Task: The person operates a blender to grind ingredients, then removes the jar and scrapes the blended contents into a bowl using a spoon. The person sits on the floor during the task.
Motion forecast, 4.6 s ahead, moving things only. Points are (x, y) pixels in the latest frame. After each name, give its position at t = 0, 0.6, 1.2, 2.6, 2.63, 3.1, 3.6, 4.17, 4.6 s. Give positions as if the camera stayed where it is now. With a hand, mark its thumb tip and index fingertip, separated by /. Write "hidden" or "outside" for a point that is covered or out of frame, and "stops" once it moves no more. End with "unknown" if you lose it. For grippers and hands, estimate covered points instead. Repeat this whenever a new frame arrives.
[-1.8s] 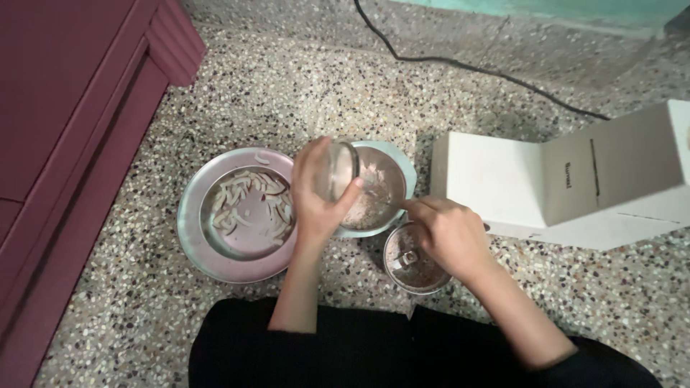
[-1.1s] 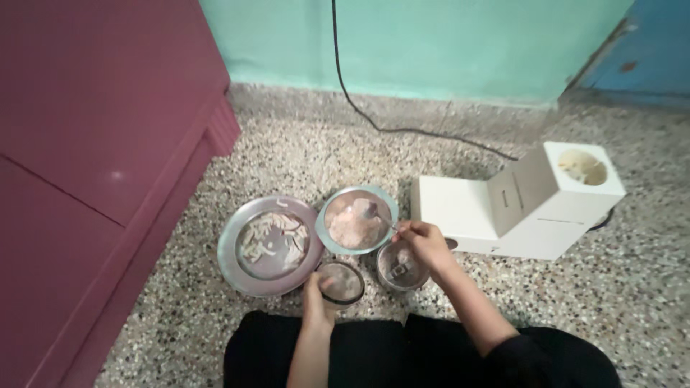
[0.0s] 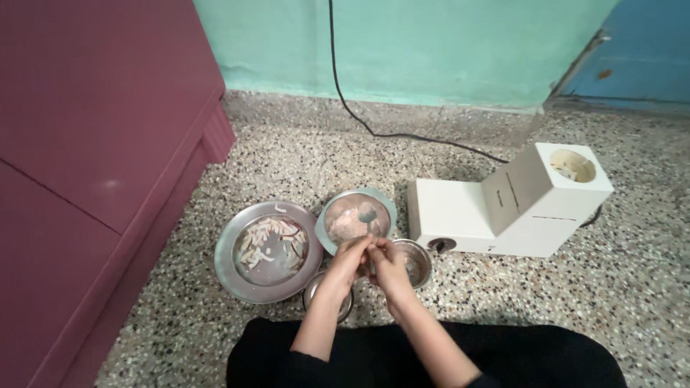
steel spoon: (369, 231) (339, 235) (339, 245) (336, 236) (336, 236) (343, 239) (343, 235) stops
left hand: (368, 239)/(376, 243) (336, 240)/(349, 243) (338, 249)/(349, 253) (332, 242)/(329, 244) (332, 242)/(330, 244) (337, 243)/(335, 248) (336, 244)/(349, 250) stops
right hand: (373, 250)/(367, 248) (342, 246)/(343, 220) (347, 258)/(344, 227) (341, 254)/(347, 208) (341, 255)/(345, 210) (352, 247)/(369, 214) (355, 234)/(358, 196) (370, 252)/(365, 221) (353, 258)/(348, 224)

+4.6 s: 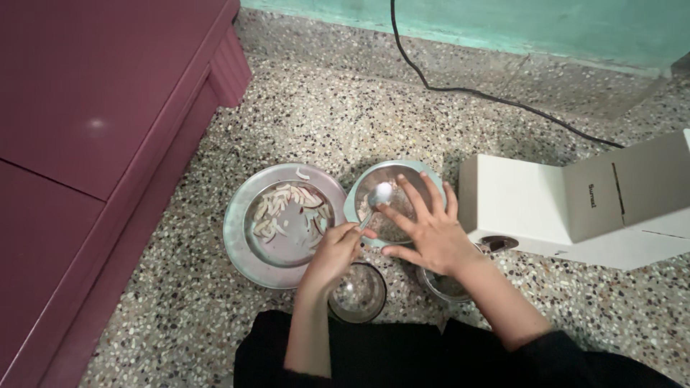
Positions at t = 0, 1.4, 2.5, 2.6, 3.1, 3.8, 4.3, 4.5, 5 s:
left hand: (358, 228)/(374, 236) (356, 223)/(372, 233) (350, 230)/(362, 240) (351, 232)/(359, 242) (360, 233)/(365, 241) (358, 229)/(367, 237) (355, 227)/(363, 234) (356, 229)/(364, 236) (359, 229)/(368, 231)
right hand: (384, 253)/(381, 207) (422, 222)/(402, 200) (407, 213)/(398, 194) (409, 219)/(400, 209) (390, 210)/(379, 202) (405, 186)/(409, 183) (398, 204)/(389, 199) (403, 211)/(404, 205) (406, 202)/(401, 195)

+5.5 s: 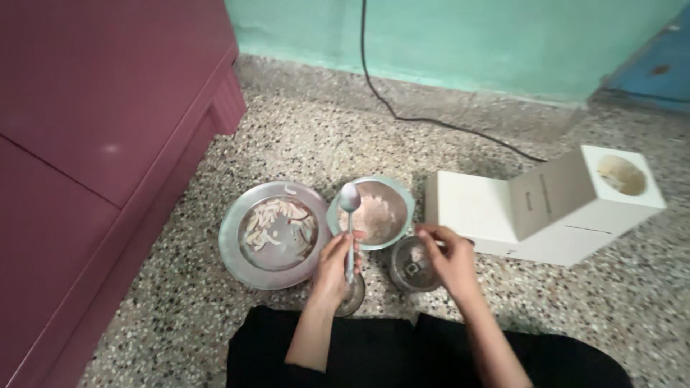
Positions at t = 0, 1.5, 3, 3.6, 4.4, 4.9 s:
steel spoon: (350, 231) (502, 247) (453, 236) (424, 270) (427, 266) (427, 258)
left hand: (347, 236)/(361, 237) (435, 250)/(420, 216) (405, 282)/(364, 231) (404, 303)/(388, 240) (379, 251)/(381, 246) (391, 248)/(389, 241)
right hand: (423, 235)/(421, 229) (519, 259)/(505, 250) (470, 253)/(464, 245) (420, 284)/(421, 278) (434, 263)/(437, 270) (444, 264)/(447, 267)

